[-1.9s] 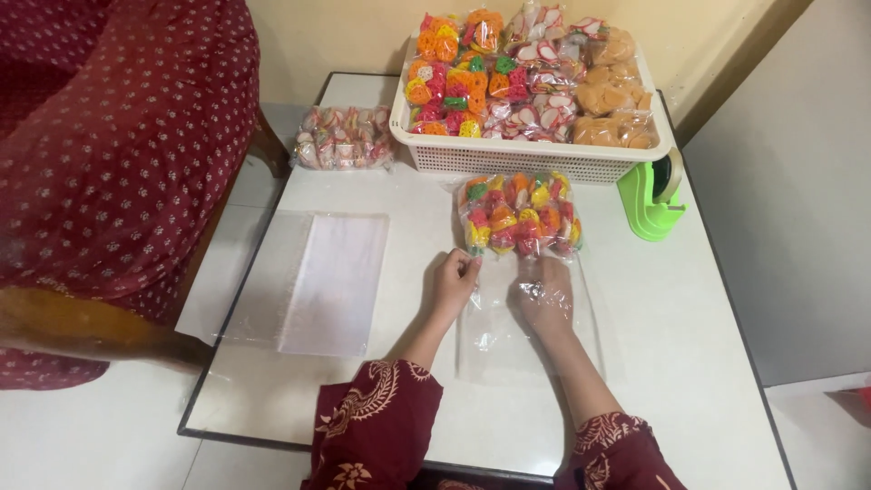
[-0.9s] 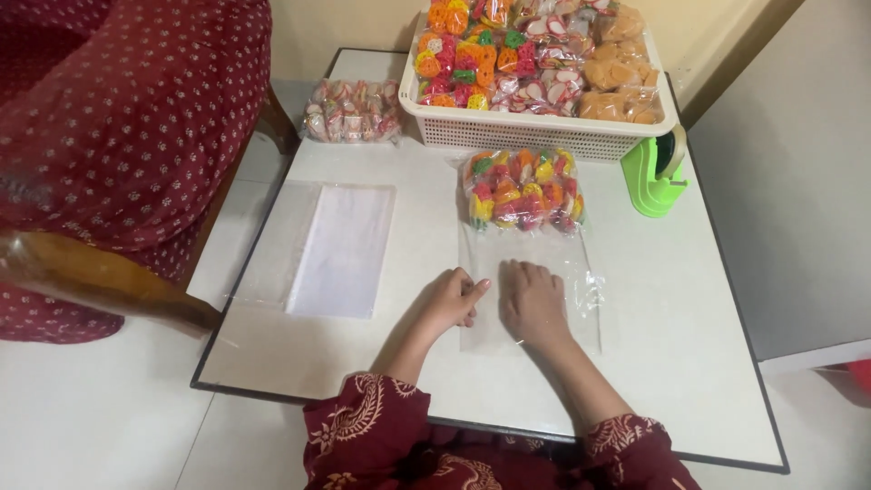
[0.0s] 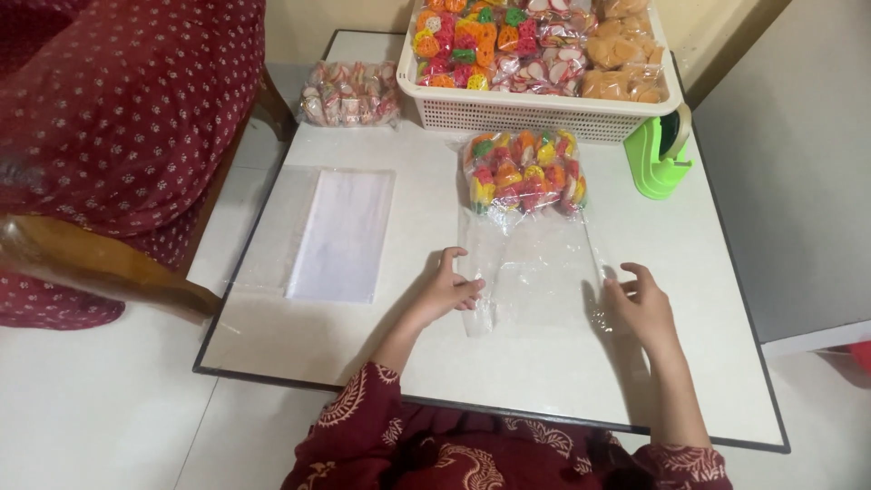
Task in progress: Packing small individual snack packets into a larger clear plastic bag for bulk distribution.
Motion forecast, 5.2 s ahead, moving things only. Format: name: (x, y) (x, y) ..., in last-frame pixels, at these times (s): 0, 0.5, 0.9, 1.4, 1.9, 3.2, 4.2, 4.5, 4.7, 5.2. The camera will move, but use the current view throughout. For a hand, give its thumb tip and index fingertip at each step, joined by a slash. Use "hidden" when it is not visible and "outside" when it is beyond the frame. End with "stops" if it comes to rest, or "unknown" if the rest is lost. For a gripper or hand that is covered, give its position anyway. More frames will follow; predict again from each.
clear plastic bag of colorful snack packets: (524, 195) (524, 198) (532, 186) (542, 131) (535, 162) (528, 201) (523, 210) (521, 207) (523, 195) (529, 178)
left hand: (479, 282)/(463, 253) (467, 274)/(476, 267) (466, 210)/(475, 183) (465, 55)/(460, 94) (462, 28)/(472, 33) (492, 199)/(486, 180) (519, 206)/(510, 189) (515, 205)/(508, 181) (481, 142)/(486, 142) (468, 66)/(472, 66)
right hand: (606, 280)/(624, 267) (628, 298)/(620, 289) (675, 243)/(669, 214) (719, 90)/(708, 99) (707, 47)/(699, 60) (558, 196)/(569, 192) (549, 212)/(560, 188) (548, 209)/(559, 190) (581, 189)/(592, 184) (679, 90)/(680, 87)

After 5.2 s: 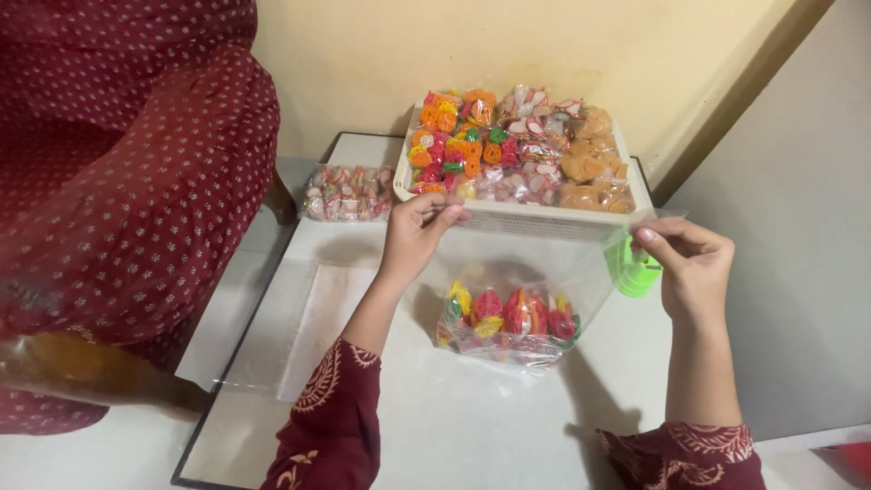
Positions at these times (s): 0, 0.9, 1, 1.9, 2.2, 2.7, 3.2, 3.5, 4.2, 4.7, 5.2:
left hand: (459, 209)/(462, 207) (453, 193)/(443, 180) (442, 206)/(431, 171) (434, 285)/(439, 287) (451, 299)/(443, 276) (447, 295)/(443, 300) (456, 310)/(453, 282) (457, 306)/(458, 294) (455, 304)/(456, 293) (453, 308)/(448, 293) (504, 261)/(507, 245)
right hand: (639, 232)/(640, 230) (658, 205)/(665, 206) (662, 212)/(675, 192) (658, 204)/(667, 199) (658, 225)/(661, 199) (671, 211)/(682, 223) (685, 207)/(691, 209) (702, 218)/(715, 210) (534, 373)/(536, 368) (565, 343)/(567, 346) (572, 331)/(577, 335)

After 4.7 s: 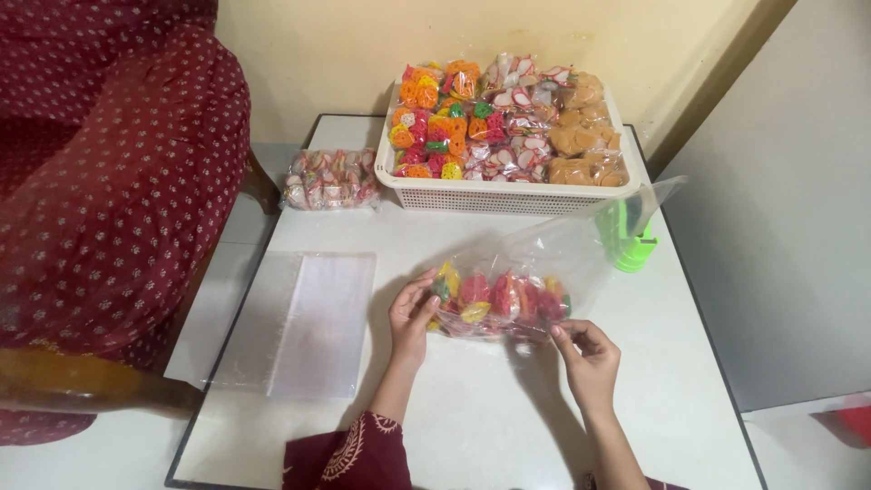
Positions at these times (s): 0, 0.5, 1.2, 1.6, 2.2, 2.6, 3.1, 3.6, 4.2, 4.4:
left hand: (438, 299)/(432, 283) (485, 249)/(488, 232) (528, 233)/(543, 229) (518, 238)/(521, 246) (511, 308)/(512, 267) (458, 316)/(466, 267) (516, 243)/(513, 234) (513, 236)/(513, 235) (514, 236)/(521, 219) (513, 293)/(494, 220)
right hand: (554, 329)/(557, 331) (562, 316)/(566, 320) (565, 311)/(573, 309) (564, 311)/(570, 310) (564, 312)/(563, 320) (568, 314)/(570, 310) (565, 313)/(568, 312) (568, 312)/(572, 318) stops

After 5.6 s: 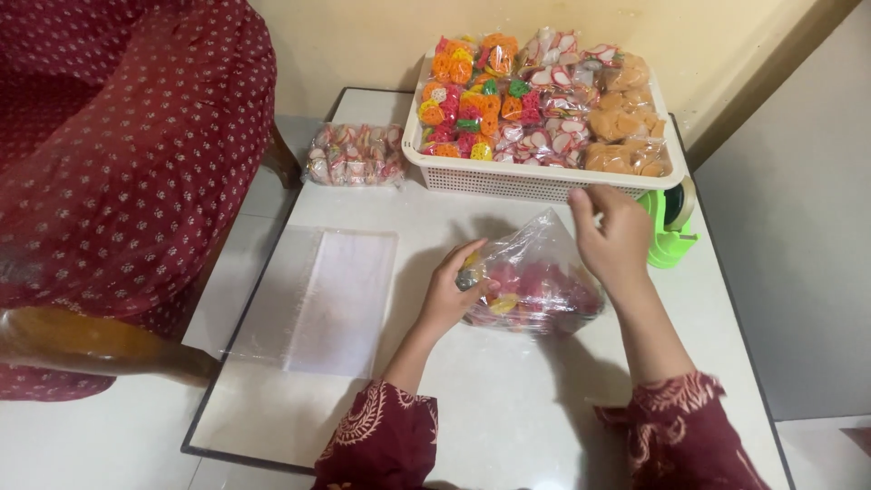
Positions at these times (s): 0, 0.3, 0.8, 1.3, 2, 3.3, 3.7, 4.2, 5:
clear plastic bag of colorful snack packets: (532, 283) (529, 285) (530, 283) (527, 283) (519, 285) (521, 290) stops
left hand: (499, 284)/(483, 241) (495, 277)/(479, 241) (493, 274)/(481, 246) (487, 281)/(477, 252) (511, 261)/(514, 229) (541, 269)/(538, 241) (528, 280)/(523, 256) (508, 268)/(511, 265) (513, 280)/(533, 266)
right hand: (574, 193)/(573, 210) (525, 182)/(551, 206) (563, 305)/(584, 234) (583, 308)/(595, 263) (550, 272)/(561, 244) (569, 261)/(568, 267) (572, 264)/(560, 250) (544, 279)/(550, 270) (547, 284)/(546, 271)

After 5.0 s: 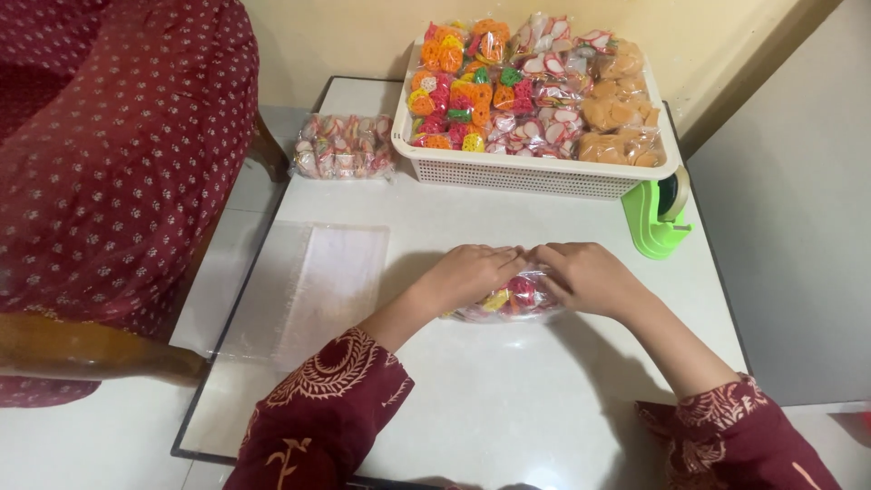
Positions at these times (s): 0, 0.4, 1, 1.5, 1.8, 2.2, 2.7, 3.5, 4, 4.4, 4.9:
left hand: (505, 274)/(525, 259) (506, 273)/(529, 262) (482, 292)/(503, 281) (501, 296)/(516, 280) (528, 295)/(541, 259) (520, 301)/(542, 274) (518, 302)/(543, 279) (524, 311)/(528, 303) (474, 285)/(480, 278) (466, 298)/(473, 290) (555, 286)/(574, 253)
right hand: (539, 277)/(538, 265) (555, 275)/(542, 266) (547, 277)/(560, 286) (546, 274)/(542, 275) (548, 276)/(539, 264) (569, 281)/(555, 261) (574, 269)/(565, 272) (527, 310)/(514, 273) (517, 310)/(510, 269) (518, 310)/(508, 275) (523, 314)/(521, 288)

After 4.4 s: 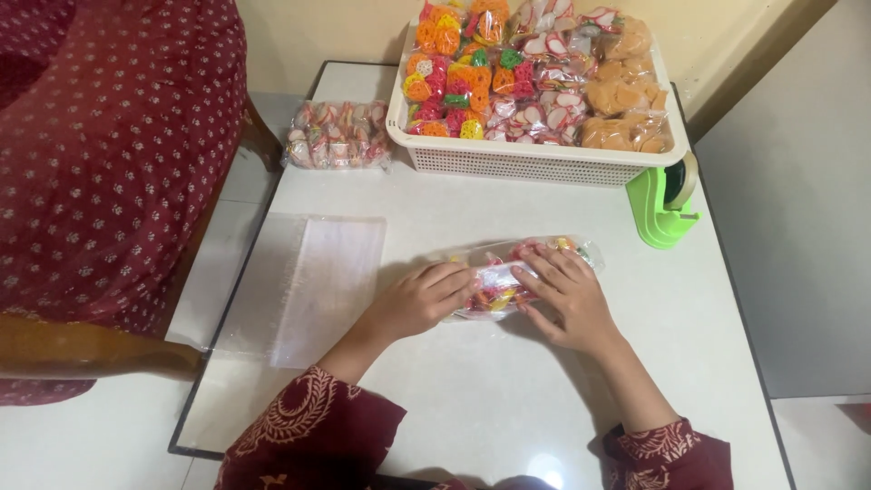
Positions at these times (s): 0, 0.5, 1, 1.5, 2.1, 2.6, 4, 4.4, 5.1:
clear plastic bag of colorful snack packets: (514, 276) (520, 274) (522, 258) (547, 243) (584, 231) (584, 231) (589, 232) (590, 232) (570, 232)
left hand: (467, 295)/(473, 287) (559, 284)/(579, 249) (540, 285)/(560, 255) (560, 266)/(581, 248) (601, 254)/(622, 240) (604, 254)/(623, 240) (606, 255)/(625, 242) (609, 255)/(623, 244) (585, 253)/(606, 239)
right hand: (520, 307)/(510, 271) (525, 311)/(523, 284) (574, 281)/(575, 247) (662, 244)/(668, 220) (696, 205)/(692, 208) (689, 204)/(681, 217) (689, 229)/(683, 240) (691, 231)/(684, 241) (677, 233)/(665, 240)

